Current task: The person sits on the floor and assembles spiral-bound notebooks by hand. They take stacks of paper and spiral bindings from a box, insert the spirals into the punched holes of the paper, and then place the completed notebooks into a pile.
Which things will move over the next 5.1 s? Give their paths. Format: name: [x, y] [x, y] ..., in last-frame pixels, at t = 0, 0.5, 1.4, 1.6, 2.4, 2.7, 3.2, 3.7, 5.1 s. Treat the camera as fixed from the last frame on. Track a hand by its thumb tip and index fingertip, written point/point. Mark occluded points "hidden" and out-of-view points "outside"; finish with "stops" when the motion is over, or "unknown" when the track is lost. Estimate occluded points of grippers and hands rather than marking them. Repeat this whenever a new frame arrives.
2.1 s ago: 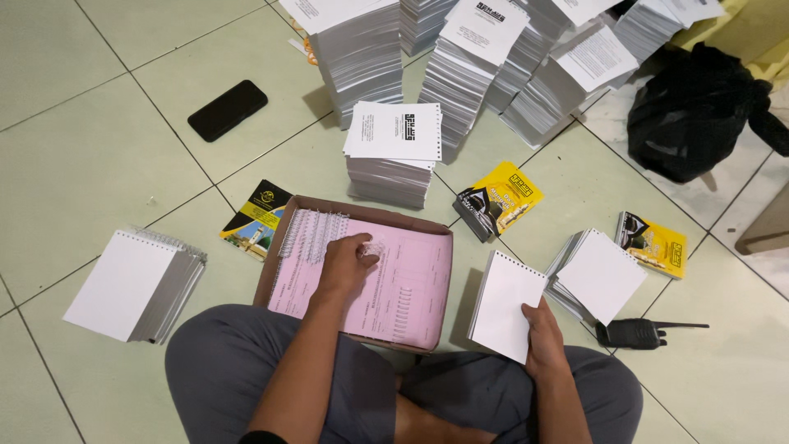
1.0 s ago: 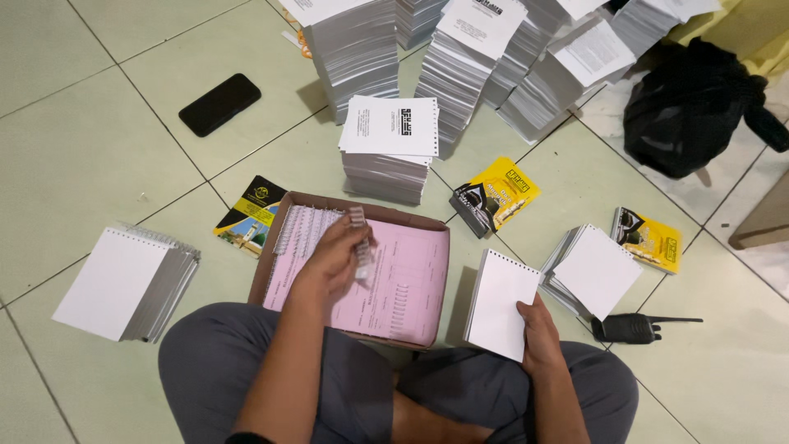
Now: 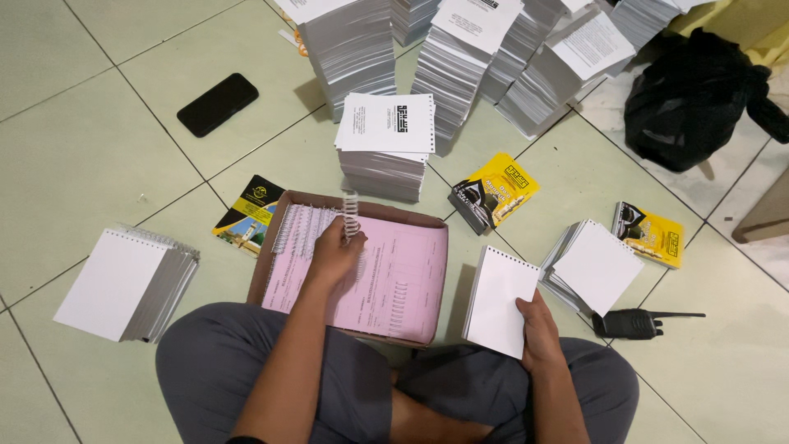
white wire spiral binding: [350, 215] [347, 225] [361, 210] [361, 211] [385, 210] [387, 216] [376, 204] [368, 201] [401, 235]
white wire spiral binding: [371, 260] [375, 259] [385, 269] [394, 259] [377, 243] [368, 264] [369, 247] [361, 273] [363, 272]
left hand: [360, 236]/[361, 234] [363, 243]/[352, 237] [366, 237]/[362, 219] [366, 238]/[372, 221] [365, 238]/[365, 213] [363, 233]/[366, 219] [350, 213]/[365, 207] [366, 231]/[375, 211] [373, 252]/[378, 220]

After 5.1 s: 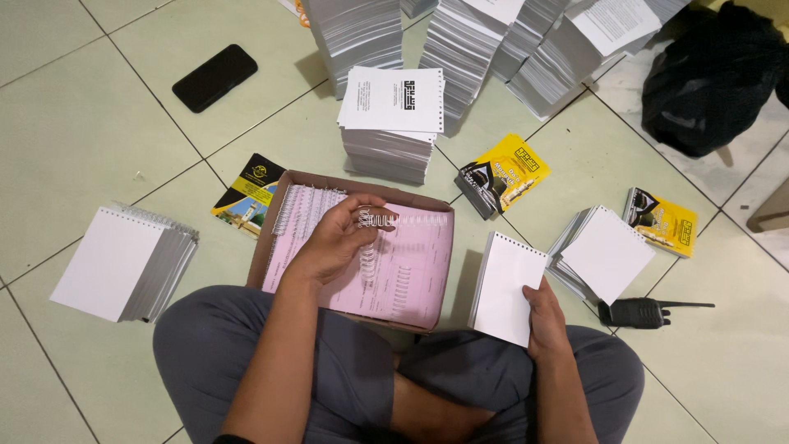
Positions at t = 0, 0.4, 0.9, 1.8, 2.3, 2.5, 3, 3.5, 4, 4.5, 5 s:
small stack of white punched paper: [508, 289] [508, 289] [490, 305] [490, 265] [398, 250] stops
white wire spiral binding: [408, 220] [410, 228] [423, 233] [420, 214] [422, 221] [417, 194] [446, 200] [440, 205] [456, 223] [473, 231] [474, 236]
white wire spiral binding: [367, 257] [367, 257] [371, 257] [368, 234] [385, 235] [389, 237] [403, 243] [398, 245] [394, 239] [397, 239] [390, 238]
left hand: [378, 237]/[384, 203] [383, 238]/[386, 212] [389, 233]/[391, 203] [385, 219]/[384, 195] [400, 222]/[401, 203] [407, 202]/[407, 188] [412, 231]/[420, 215] [412, 249]/[423, 230] [405, 243]/[415, 219] [405, 248]/[414, 222] [407, 243]/[420, 219]
right hand: [527, 288]/[535, 266] [527, 288]/[534, 267] [506, 293]/[507, 257] [508, 269]/[519, 260] [500, 237]/[514, 221] [434, 243]/[428, 181] [447, 247]/[461, 199] [433, 234]/[431, 201] [430, 239]/[436, 225] [435, 246]/[445, 228] [438, 255]/[448, 240]

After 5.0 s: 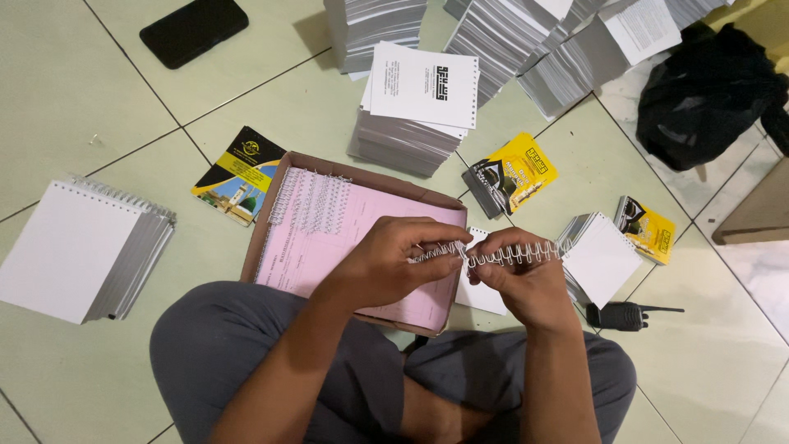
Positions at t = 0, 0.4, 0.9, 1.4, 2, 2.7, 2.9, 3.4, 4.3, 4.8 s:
white wire spiral binding: [518, 253] [517, 254] [513, 256] [515, 259] [515, 256] [519, 249] [521, 250] [526, 256] [529, 279] [529, 282]
white wire spiral binding: [434, 253] [443, 265] [427, 288] [423, 292] [432, 274] [436, 268] [438, 266] [437, 266] [433, 281] [430, 291]
left hand: [456, 261]/[466, 233] [462, 266]/[474, 244] [448, 270]/[453, 278] [453, 268]/[458, 304] [452, 286]/[454, 285] [462, 287]/[458, 278] [467, 280]/[460, 265] [464, 275]/[460, 267] [459, 290]/[455, 317] [456, 266]/[463, 315]
right hand: [478, 271]/[486, 254] [479, 267]/[488, 251] [468, 269]/[489, 247] [468, 271]/[488, 254] [470, 266]/[482, 250] [475, 258]/[478, 244] [480, 260]/[481, 246] [484, 261]/[485, 249] [489, 288]/[504, 279] [495, 289]/[510, 285]

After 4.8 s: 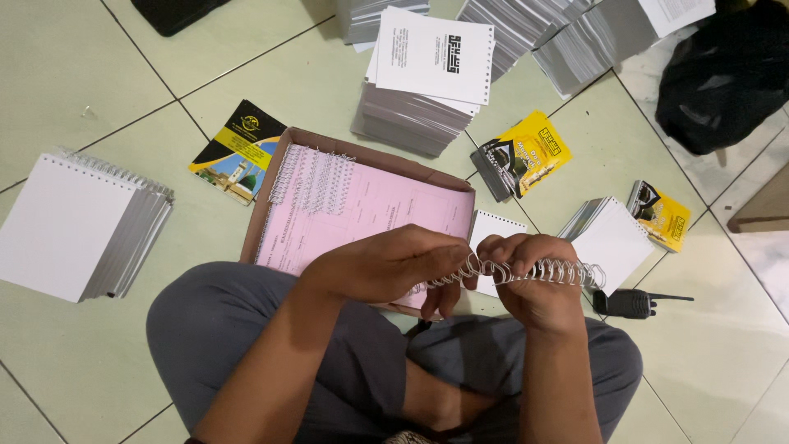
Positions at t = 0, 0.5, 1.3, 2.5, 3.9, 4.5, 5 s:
small stack of white punched paper: [493, 239] [493, 239] [493, 239] [493, 239] [496, 258] [497, 255] [490, 260]
white wire spiral binding: [542, 270] [543, 272] [545, 249] [566, 272] hidden hidden hidden
white wire spiral binding: [438, 280] [445, 245] hidden [481, 222] stops
cardboard box with pink paper lining: [360, 223] [360, 223] [360, 223] [360, 223] [301, 214] stops
left hand: [466, 253]/[471, 304] [472, 256]/[471, 247] [446, 233]/[454, 220] [572, 277]/[562, 262] [452, 223]/[444, 198] [490, 245]/[476, 229] [479, 246]/[467, 232]
right hand: [506, 277]/[522, 273] [503, 270]/[519, 269] [530, 253]/[517, 237] [532, 288]/[537, 284] [522, 263]/[527, 262] [511, 257]/[527, 252] [512, 260]/[517, 253]

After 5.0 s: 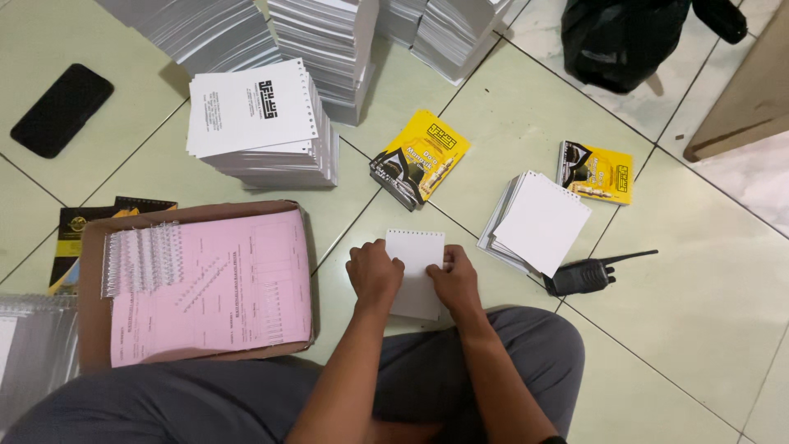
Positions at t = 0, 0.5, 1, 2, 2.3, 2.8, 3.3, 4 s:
small stack of white punched paper: [414, 271] [436, 249] [439, 253] [442, 264] [436, 255] [415, 282] [431, 282] [424, 287]
white wire spiral binding: hidden hidden [369, 281] [369, 281] [369, 281] hidden hidden [347, 261]
left hand: [394, 263]/[382, 251] [411, 253]/[416, 228] [430, 262]/[426, 245] [420, 261]/[402, 231] [410, 254]/[404, 235] [395, 284]/[381, 248] [397, 266]/[397, 259] [361, 267]/[348, 255]
right hand: [432, 267]/[439, 257] [448, 265]/[459, 242] [448, 269]/[457, 246] [452, 268]/[460, 265] [449, 261]/[457, 265] [434, 294]/[429, 266] [445, 299]/[450, 265] [445, 296]/[439, 264]

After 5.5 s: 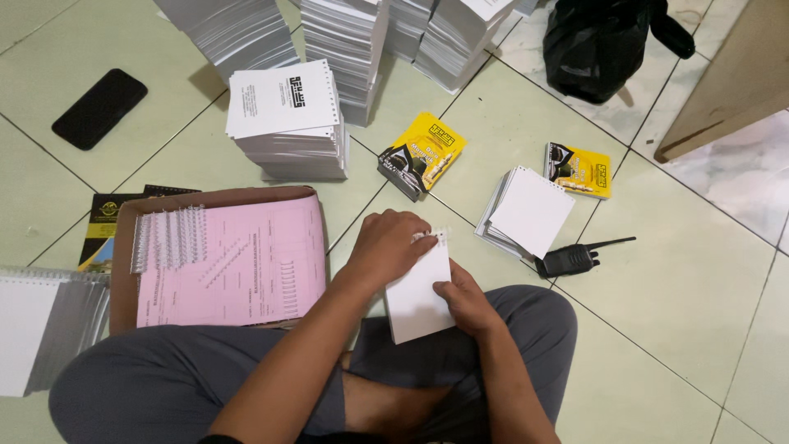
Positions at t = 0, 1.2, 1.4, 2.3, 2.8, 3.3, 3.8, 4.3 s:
small stack of white punched paper: [419, 290] [408, 314] [410, 316] [409, 344] [406, 322] stops
white wire spiral binding: [427, 236] [403, 258] [410, 261] [410, 285] [405, 284] stops
left hand: [432, 238]/[431, 232] [403, 261]/[398, 261] [405, 262]/[402, 262] [401, 297]/[393, 301] [391, 292]/[396, 290] [384, 290]/[385, 292] [388, 289]/[394, 285] [380, 296]/[387, 289]
right hand: [438, 284]/[425, 257] [424, 305]/[413, 289] [426, 262]/[420, 253] [423, 284]/[418, 284] [420, 289]/[419, 281] [420, 278]/[418, 275] [423, 285]/[421, 280] [425, 278]/[421, 274]

